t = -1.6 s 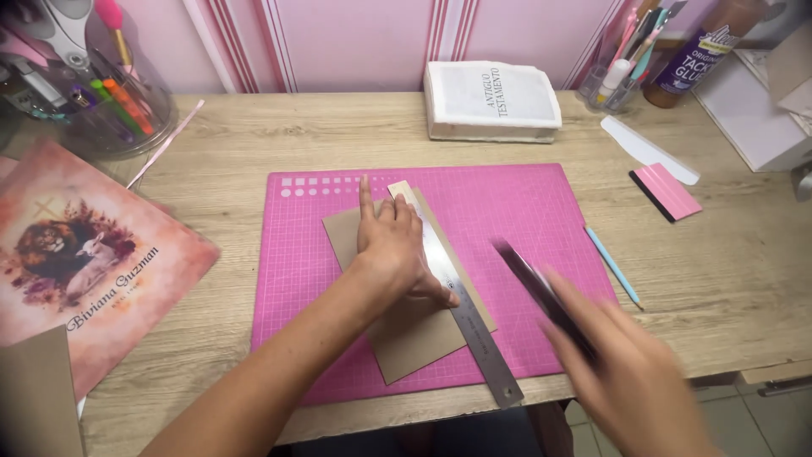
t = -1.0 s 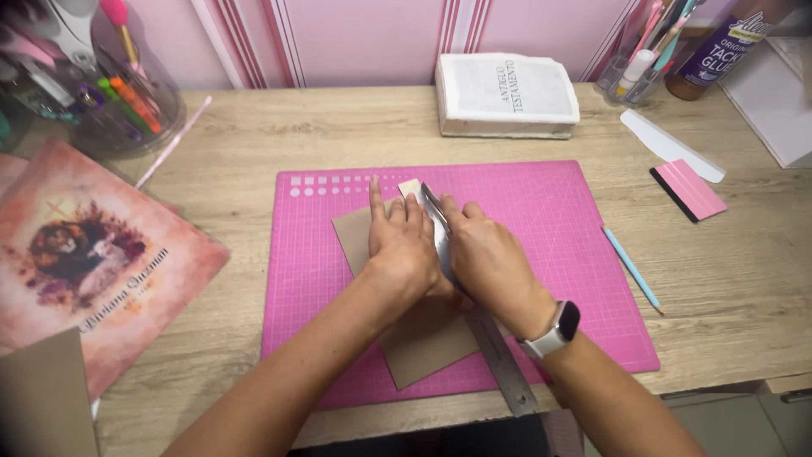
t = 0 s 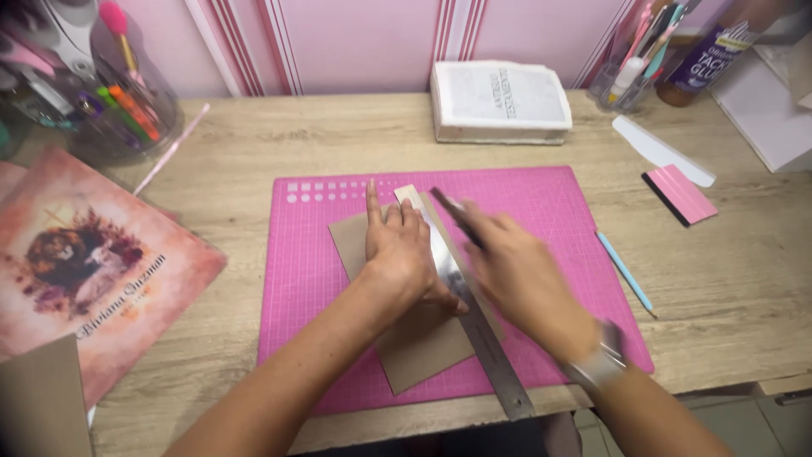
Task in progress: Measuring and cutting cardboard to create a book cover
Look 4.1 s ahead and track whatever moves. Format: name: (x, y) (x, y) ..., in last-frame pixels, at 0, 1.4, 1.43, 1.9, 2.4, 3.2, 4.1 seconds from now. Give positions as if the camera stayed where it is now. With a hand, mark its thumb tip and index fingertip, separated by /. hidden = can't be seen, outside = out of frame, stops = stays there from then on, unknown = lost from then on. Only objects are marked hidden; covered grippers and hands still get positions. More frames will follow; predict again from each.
metal utility knife: (469, 231) (602, 313) (598, 303) (578, 297) stops
steel ruler: (461, 294) (461, 294) (462, 295) (456, 286) (462, 280) (528, 258) (515, 286)
brown cardboard sheet: (412, 292) (412, 292) (412, 292) (412, 292) (412, 292) (412, 295) (389, 301)
long thin cardboard strip: hidden (472, 273) (472, 273) (493, 266) (665, 251) (678, 264) (678, 264)
left hand: (468, 313)/(422, 213) (468, 308)/(445, 227) (469, 307)/(454, 236) (465, 293)/(486, 229) (330, 349)/(348, 284) (388, 269)/(353, 216) (323, 293)/(295, 296)
right hand: (471, 252)/(463, 204) (596, 340)/(603, 292) (595, 325)/(603, 283) (512, 300)/(503, 259) (684, 279)/(676, 252) (518, 328)/(497, 294) (529, 329)/(529, 288)

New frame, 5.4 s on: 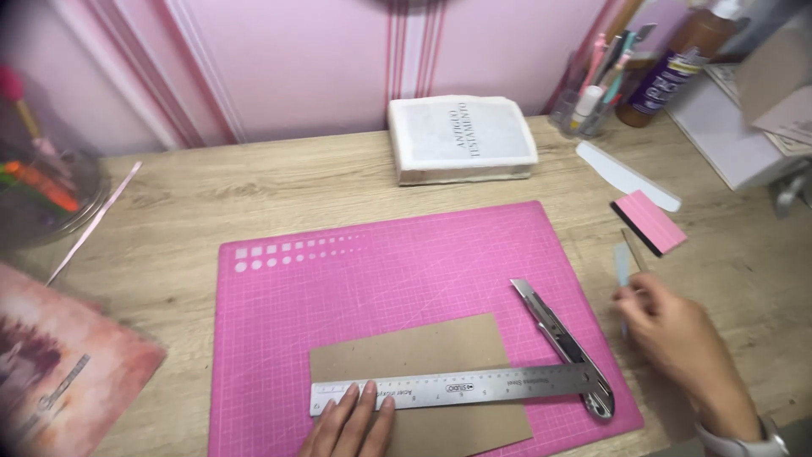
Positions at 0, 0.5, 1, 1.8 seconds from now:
metal utility knife: (565, 347) (605, 299) stops
steel ruler: (450, 388) (433, 386) (428, 369) (419, 335)
light blue pencil: (623, 282) (618, 300) (566, 333) (558, 301)
left hand: (383, 437)/(391, 399) (412, 456)/(391, 394) (394, 429)/(395, 388) (393, 400)/(392, 362)
right hand: (620, 300)/(624, 311) (589, 309)/(598, 281) (529, 363)/(545, 351) (527, 342)/(550, 324)

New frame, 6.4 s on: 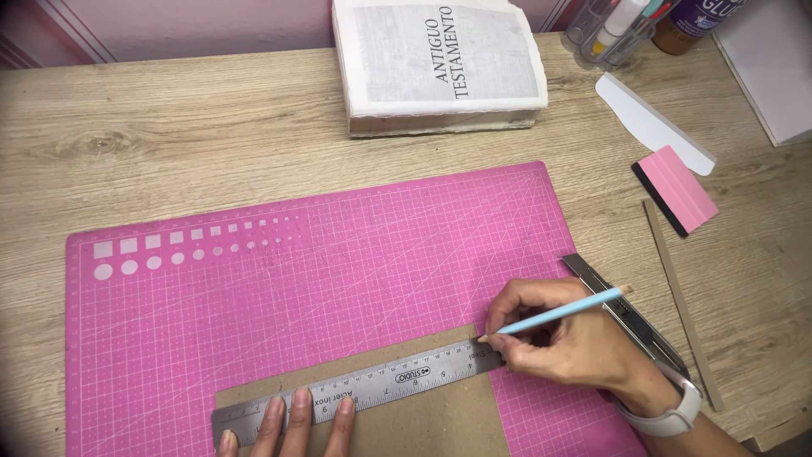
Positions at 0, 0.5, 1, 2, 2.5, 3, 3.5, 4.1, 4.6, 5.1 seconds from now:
steel ruler: hidden hidden (406, 376) (406, 374) (406, 373) (408, 383) outside outside stops
light blue pencil: (556, 314) (553, 316) (552, 318) (549, 313) (552, 311) (549, 369) (611, 438) (588, 453) stops
right hand: (493, 345)/(495, 338) (487, 343)/(489, 340) (483, 343)/(487, 339) (483, 335)/(484, 334) (493, 333)/(490, 327) (506, 386)/(506, 344) outside/(563, 429) outside/(566, 454) outside outside

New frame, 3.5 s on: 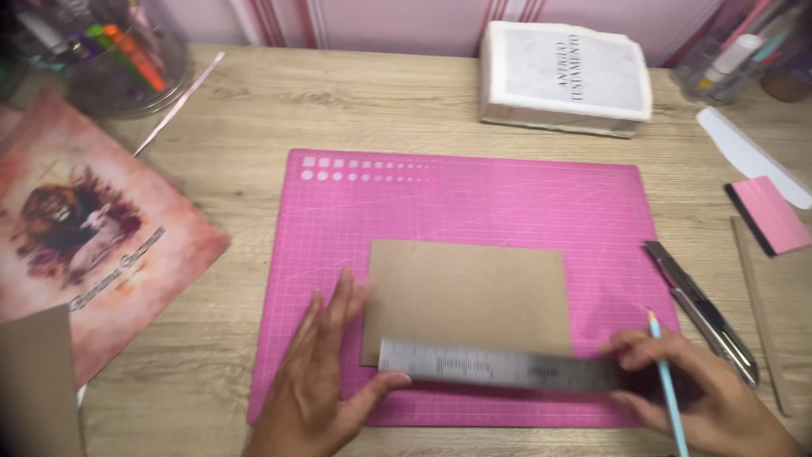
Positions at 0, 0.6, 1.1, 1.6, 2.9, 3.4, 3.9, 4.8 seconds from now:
steel ruler: (530, 369) (502, 376) (503, 375) (504, 374) (501, 374) stops
light blue pencil: (667, 383) (644, 390) (645, 387) (644, 386) (636, 398) (667, 374) (650, 360) (651, 357)
left hand: (411, 385)/(351, 279) (382, 362)/(358, 283) (386, 366)/(349, 276) (383, 364)/(354, 277) (373, 365)/(397, 332) (404, 384)/(409, 355) stops
right hand: (621, 404)/(623, 369) (599, 411)/(623, 386) (596, 407)/(624, 388) (593, 404)/(624, 390) (583, 394)/(606, 381) (604, 364)/(591, 353) (587, 364)/(580, 359) (588, 362)/(582, 358)

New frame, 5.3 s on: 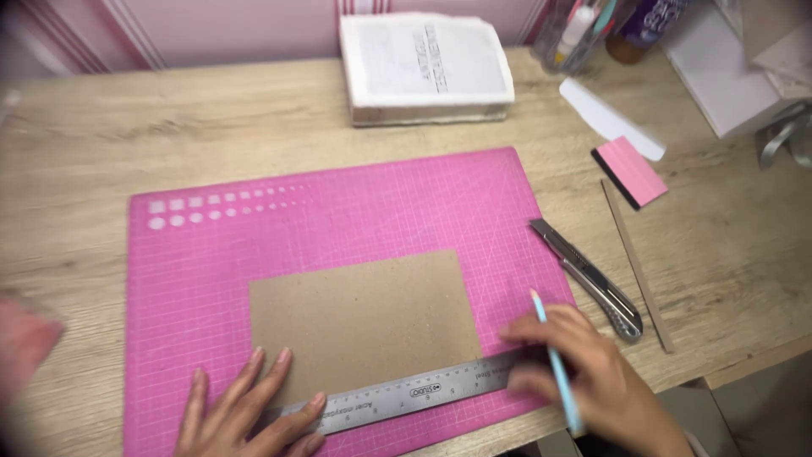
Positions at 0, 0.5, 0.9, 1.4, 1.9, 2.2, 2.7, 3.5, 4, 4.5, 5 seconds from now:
metal utility knife: (589, 278) (589, 278) (589, 278) (589, 278) (589, 278) (589, 278) (589, 278) (593, 266) (506, 304) (482, 314) (502, 423)
steel ruler: (416, 392) (444, 334) (464, 323) (454, 328) (451, 328) (453, 327) (461, 328) (462, 338) (464, 347) (468, 362) (467, 359)
light blue pencil: (556, 362) (599, 395) (543, 422) (523, 417) (522, 422) (530, 421) (604, 436) (574, 269) (601, 284) stops
left hand: (325, 432)/(318, 399) (339, 423)/(259, 330) (438, 337)/(436, 263) (451, 332)/(449, 270) (450, 331)/(449, 271) (456, 344)/(449, 272) (458, 348)/(450, 270) (462, 351)/(445, 264) (465, 361)/(447, 253) (469, 359)/(445, 254) (469, 367)/(423, 288)
right hand: (518, 376)/(509, 339) (559, 390)/(551, 377) (487, 446)/(504, 396) outside/(483, 443) (496, 453)/(481, 419) outside/(493, 435) (563, 399)/(538, 391) (574, 274)/(601, 259) (491, 312)/(508, 257) (469, 320)/(483, 266) (495, 445)/(508, 384)

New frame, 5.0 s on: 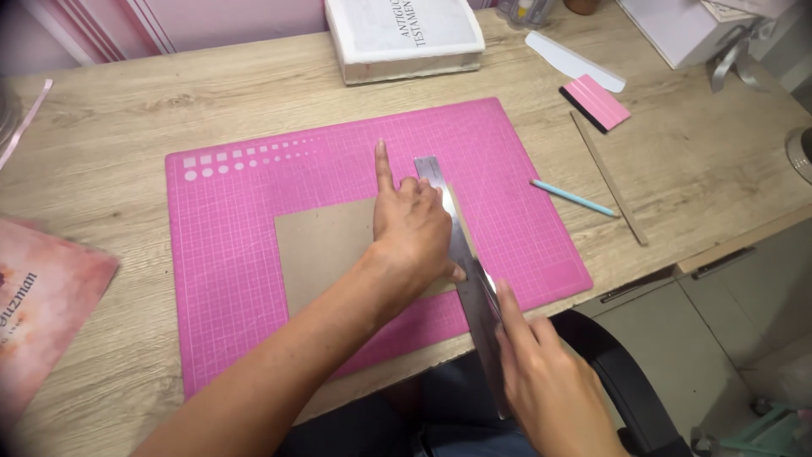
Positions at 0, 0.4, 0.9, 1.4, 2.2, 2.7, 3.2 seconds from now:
metal utility knife: (500, 320) (514, 249) (470, 225) (497, 307) (469, 224) (510, 338) (533, 237)
left hand: (468, 283)/(421, 226) (468, 280)/(431, 203) (465, 278)/(433, 194) (465, 282)/(429, 206) (463, 279)/(431, 200) (468, 284)/(429, 211) (483, 274)/(480, 266)
right hand: (496, 340)/(501, 284) (505, 277)/(511, 216) (462, 238)/(470, 192) (497, 338)/(500, 281) (463, 236)/(469, 192) (523, 362)/(520, 315) (525, 258)/(539, 222)

